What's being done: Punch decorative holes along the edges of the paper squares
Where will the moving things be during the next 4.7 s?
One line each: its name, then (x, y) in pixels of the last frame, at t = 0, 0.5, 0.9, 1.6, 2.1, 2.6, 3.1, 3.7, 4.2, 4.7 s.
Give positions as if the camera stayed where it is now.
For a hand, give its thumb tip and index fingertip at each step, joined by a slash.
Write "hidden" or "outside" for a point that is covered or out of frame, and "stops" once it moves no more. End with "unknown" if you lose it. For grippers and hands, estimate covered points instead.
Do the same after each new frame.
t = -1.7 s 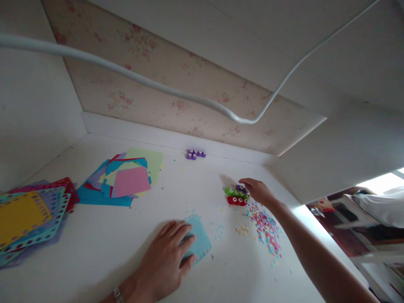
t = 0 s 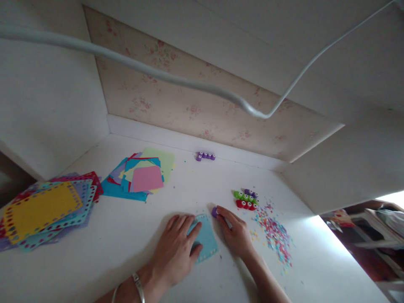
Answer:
light blue paper square: (201, 238) (200, 239) (196, 241) (195, 244) (195, 245) (194, 243) (194, 244) (194, 246) (198, 249) (203, 246)
small purple craft punch: (215, 212) (214, 218) (211, 219) (210, 219) (209, 221) (210, 220) (210, 221) (210, 222) (206, 224) (204, 222)
left hand: (199, 244)/(203, 225) (195, 246)/(199, 230) (192, 247)/(198, 234) (191, 246)/(200, 225) (192, 229)/(198, 221) (193, 227)/(198, 220) (193, 228)/(198, 221) (192, 228)/(199, 221) (195, 233)/(200, 224) (206, 263)/(207, 245)
right hand: (220, 218)/(216, 211) (218, 223)/(212, 217) (216, 227)/(213, 221) (215, 226)/(211, 221) (214, 228)/(211, 224) (215, 228)/(212, 224) (215, 228)/(212, 224) (216, 229)/(213, 225) (213, 233)/(207, 226) (214, 235)/(209, 225)

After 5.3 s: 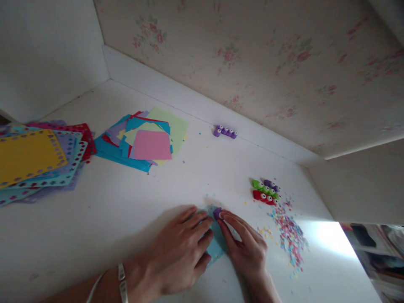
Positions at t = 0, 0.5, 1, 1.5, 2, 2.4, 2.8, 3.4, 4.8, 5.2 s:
light blue paper square: (211, 238) (211, 238) (211, 238) (211, 238) (211, 238) (211, 238) (211, 238) (211, 238) (205, 220) (206, 218)
small purple craft punch: (218, 214) (218, 214) (217, 215) (238, 216) (272, 211) (274, 178) (263, 180) stops
small purple craft punch: (217, 133) (217, 133) (217, 133) (217, 133) (217, 133) (217, 133) (217, 133) (217, 132) (226, 208) (227, 209)
left hand: (215, 257)/(216, 236) (216, 258)/(217, 236) (215, 261)/(218, 239) (212, 268)/(217, 243) (208, 246)/(220, 240) (208, 241)/(216, 233) (206, 240)/(215, 234) (207, 240)/(213, 231) (196, 211)/(206, 206) (201, 213)/(204, 200)
right hand: (224, 226)/(223, 217) (224, 226)/(221, 218) (223, 223)/(217, 218) (241, 222)/(239, 213) (280, 219)/(275, 211) (278, 180)/(275, 174) (270, 165)/(263, 160) (212, 132)/(216, 126) (238, 225)/(227, 212) (236, 222)/(228, 212)

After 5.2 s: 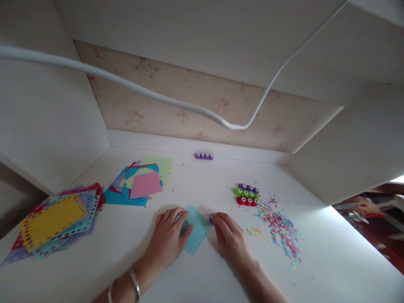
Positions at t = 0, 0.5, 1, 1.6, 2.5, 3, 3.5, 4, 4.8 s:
light blue paper square: (194, 229) (190, 234) (196, 240) (195, 242) stops
small purple craft punch: (213, 219) (212, 217) (211, 219) (212, 220) (210, 222) (211, 223) (210, 223) stops
left hand: (189, 226)/(191, 215) (182, 232)/(189, 210) (191, 226)/(195, 218) stops

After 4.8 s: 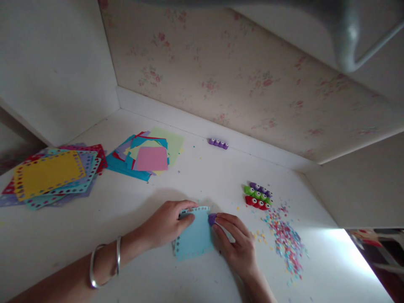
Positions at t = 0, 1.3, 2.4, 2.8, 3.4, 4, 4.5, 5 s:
light blue paper square: (193, 234) (202, 232) stops
small purple craft punch: (212, 219) (209, 218) (208, 218) (208, 218) (216, 223) (250, 197) (249, 183) (247, 184)
left hand: (194, 215)/(200, 207) (203, 253)/(206, 240) (203, 255)/(206, 240) (205, 255)/(205, 245) (203, 259)/(210, 248) (196, 252)/(208, 243) (196, 254)/(207, 242) (200, 256)/(208, 243)
right hand: (219, 226)/(214, 222) (218, 233)/(209, 228) (217, 229)/(207, 220) (214, 229)/(204, 222) (220, 230)/(213, 223) (257, 197)/(252, 192) (254, 184)/(246, 184) (228, 155)/(229, 150)

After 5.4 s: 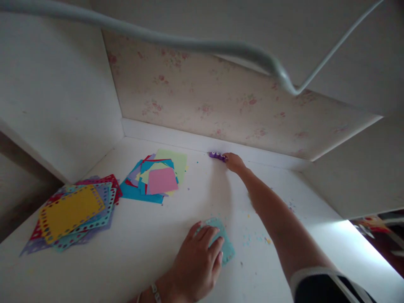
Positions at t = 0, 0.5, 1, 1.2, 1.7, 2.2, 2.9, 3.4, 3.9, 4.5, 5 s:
light blue paper square: (217, 242) (212, 240) (212, 244) (212, 243) (214, 246) (213, 247) (210, 246) (215, 254) stops
small purple craft punch: (227, 172) (228, 198) (228, 226) (230, 226) (230, 225) (228, 225) (224, 230) (221, 231) (219, 229) (218, 229) (221, 231)
left hand: (222, 255)/(227, 242) (210, 245)/(214, 223) (210, 239)/(216, 239) (208, 237)/(216, 227) (212, 238)/(217, 233) (214, 236)/(216, 232) (212, 235)/(216, 231) (218, 245)/(216, 236) (219, 250)/(216, 236) (219, 249)/(216, 236) (219, 253)/(217, 237)

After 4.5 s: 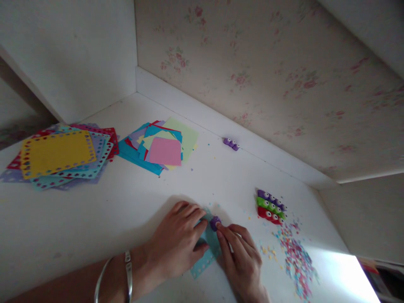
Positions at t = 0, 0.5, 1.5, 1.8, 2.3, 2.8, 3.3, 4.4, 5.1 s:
light blue paper square: (203, 246) (203, 246) (203, 246) (203, 246) (203, 246) (204, 230) (201, 230) (204, 235) (200, 236)
small purple craft punch: (215, 223) (219, 229) (298, 198) (287, 198) (283, 199) stops
small purple craft punch: (236, 146) (236, 146) (236, 146) (236, 146) (236, 146) (237, 147) (236, 175) (224, 220) (219, 224)
left hand: (210, 244)/(210, 229) (209, 247)/(211, 230) (205, 237)/(212, 225) (204, 235)/(211, 224) (203, 235)/(211, 224) (201, 229)/(205, 205) (199, 228)/(204, 207) (206, 220)/(195, 226) (205, 220)/(195, 226)
right hand: (222, 237)/(217, 227) (218, 234)/(213, 229) (295, 199)/(294, 194) (286, 198)/(283, 193) (294, 186)/(288, 182) (233, 145)/(235, 140) (239, 174)/(237, 172) (229, 230)/(228, 223) (226, 236)/(223, 231)

